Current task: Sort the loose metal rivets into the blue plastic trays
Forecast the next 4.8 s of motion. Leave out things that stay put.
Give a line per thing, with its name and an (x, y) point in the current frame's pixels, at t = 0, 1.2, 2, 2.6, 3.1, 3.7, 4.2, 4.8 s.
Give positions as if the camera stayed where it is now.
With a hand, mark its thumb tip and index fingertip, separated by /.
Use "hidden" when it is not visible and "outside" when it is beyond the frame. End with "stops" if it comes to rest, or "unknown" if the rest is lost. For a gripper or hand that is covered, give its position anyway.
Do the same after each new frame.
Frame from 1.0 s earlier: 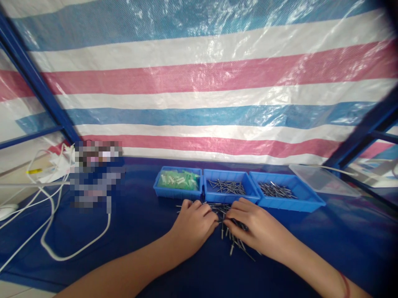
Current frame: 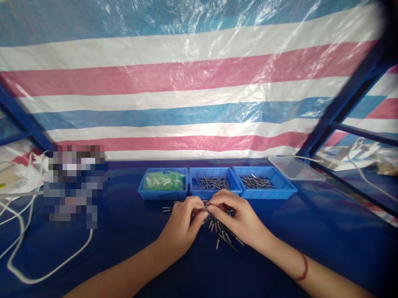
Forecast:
metal rivet: (206, 205) (250, 167) hidden hidden hidden hidden hidden hidden
left hand: (203, 213)/(204, 209) (212, 232)/(207, 217) (203, 215)/(204, 217) (208, 217)/(206, 222) (205, 215)/(202, 216) (207, 227)/(208, 228) (206, 216)/(210, 211) (205, 211)/(206, 215)
right hand: (211, 208)/(209, 210) (255, 172)/(253, 174) (213, 218)/(211, 216) (211, 210)/(213, 214) (213, 211)/(211, 214) (255, 171)/(258, 174) (214, 213)/(210, 212) (212, 206)/(213, 211)

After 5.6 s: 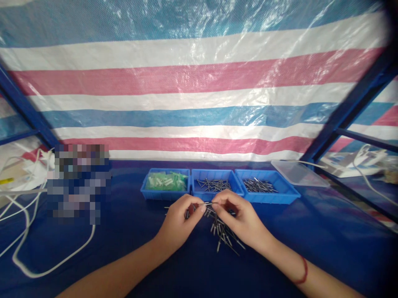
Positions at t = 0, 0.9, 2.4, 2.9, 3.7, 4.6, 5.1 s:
pile of loose metal rivets: (218, 226) (218, 226) (207, 219) (208, 228) stops
left hand: (204, 208)/(205, 211) (175, 250)/(175, 200) (204, 226)/(205, 209) (204, 218)/(205, 217) (204, 217)/(206, 218) (203, 224)/(204, 223) (210, 231)/(211, 229)
right hand: (215, 207)/(213, 210) (249, 239)/(238, 204) (219, 213)/(214, 215) (208, 221)/(206, 229) (209, 222)/(208, 228) (258, 177)/(261, 175) (219, 209)/(217, 210)

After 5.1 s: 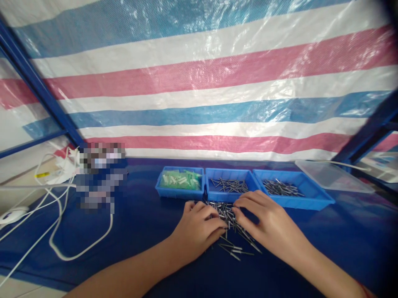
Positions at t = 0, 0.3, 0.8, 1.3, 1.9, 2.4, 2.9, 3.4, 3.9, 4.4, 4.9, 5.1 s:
pile of loose metal rivets: (228, 219) (225, 218) (227, 217) (226, 216) (222, 226) (225, 230) stops
metal rivet: hidden hidden hidden hidden hidden (223, 216) (222, 213) (270, 176) hidden hidden hidden hidden
left hand: (226, 232)/(227, 230) (222, 226)/(222, 223) (217, 219)/(216, 221) (213, 213)/(214, 217) (220, 219)/(221, 213) (219, 216)/(222, 218) (218, 215)/(220, 216) (234, 268)/(233, 229) (226, 235)/(224, 235) (219, 218)/(223, 217) (224, 222)/(222, 222) (223, 221)/(220, 221)
right hand: (237, 210)/(234, 211) (230, 223)/(226, 222) (224, 288)/(223, 259) (223, 241)/(225, 248) (226, 224)/(219, 226) (227, 222)/(221, 229) (229, 217)/(228, 222) (275, 178)/(274, 178) (262, 185)/(260, 184) (229, 220)/(226, 224) (229, 214)/(231, 218) (230, 216)/(229, 220)

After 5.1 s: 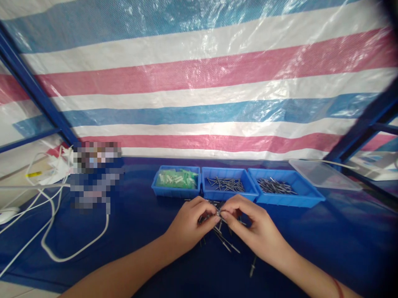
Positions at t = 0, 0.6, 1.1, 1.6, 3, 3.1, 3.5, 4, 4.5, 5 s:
metal rivet: (219, 212) (228, 195) hidden hidden hidden hidden hidden hidden hidden hidden
metal rivet: hidden hidden hidden (216, 219) (221, 212) (222, 212) (270, 177) hidden hidden hidden
left hand: (218, 219)/(216, 219) (215, 219)/(216, 209) (218, 228)/(216, 221) (214, 218)/(214, 217) (213, 213)/(215, 214) (214, 216)/(217, 215) (217, 230)/(215, 218) (212, 217)/(213, 218) (214, 214)/(216, 214) (219, 219)/(220, 222)
right hand: (224, 214)/(224, 218) (240, 197)/(236, 199) (270, 178)/(270, 178) (224, 226)/(221, 227) (225, 216)/(224, 217) (225, 215)/(225, 217) (274, 177)/(275, 178) (241, 198)/(239, 198) (225, 211)/(224, 215) (224, 214)/(223, 216)

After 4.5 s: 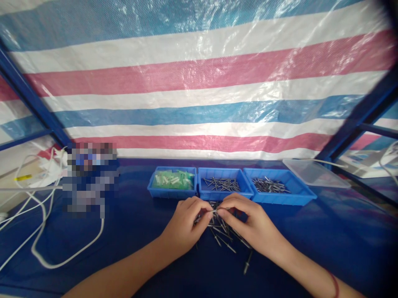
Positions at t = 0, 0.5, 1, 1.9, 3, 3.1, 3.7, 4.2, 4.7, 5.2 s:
left hand: (210, 215)/(212, 215) (215, 220)/(216, 223) (211, 217)/(212, 214) (221, 216)/(220, 218) (218, 215)/(213, 214) (216, 213)/(213, 216) (217, 216)/(214, 217) (221, 213)/(219, 214) (222, 211)/(221, 212) (220, 205)/(217, 208)
right hand: (221, 211)/(220, 216) (219, 215)/(219, 216) (224, 214)/(220, 218) (243, 208)/(240, 210) (223, 215)/(218, 213) (223, 214)/(217, 211) (224, 214)/(220, 217) (225, 210)/(221, 210) (225, 206)/(224, 208) (231, 206)/(230, 208)

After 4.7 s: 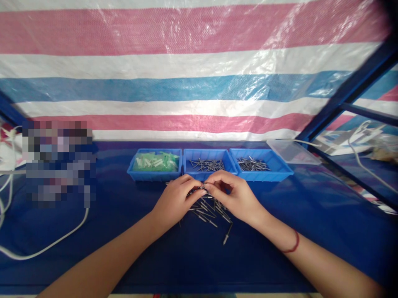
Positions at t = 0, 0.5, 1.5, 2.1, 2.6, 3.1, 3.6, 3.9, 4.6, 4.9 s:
metal rivet: hidden hidden hidden (206, 186) (207, 189) (207, 185) (248, 162) hidden hidden hidden
left hand: (204, 191)/(204, 193) (203, 186)/(199, 189) (208, 210)/(210, 208) (207, 189)/(206, 191) (209, 192)/(211, 194) (205, 188)/(205, 188) (210, 213)/(211, 202) (205, 203)/(206, 203) (202, 186)/(205, 185) (206, 190)/(210, 188)
right hand: (207, 186)/(207, 189) (214, 186)/(212, 188) (213, 192)/(213, 198) (210, 188)/(212, 192) (211, 189)/(213, 193) (214, 190)/(208, 191) (251, 160)/(253, 162) (242, 161)/(241, 162) (208, 192)/(205, 195) (215, 184)/(215, 189)

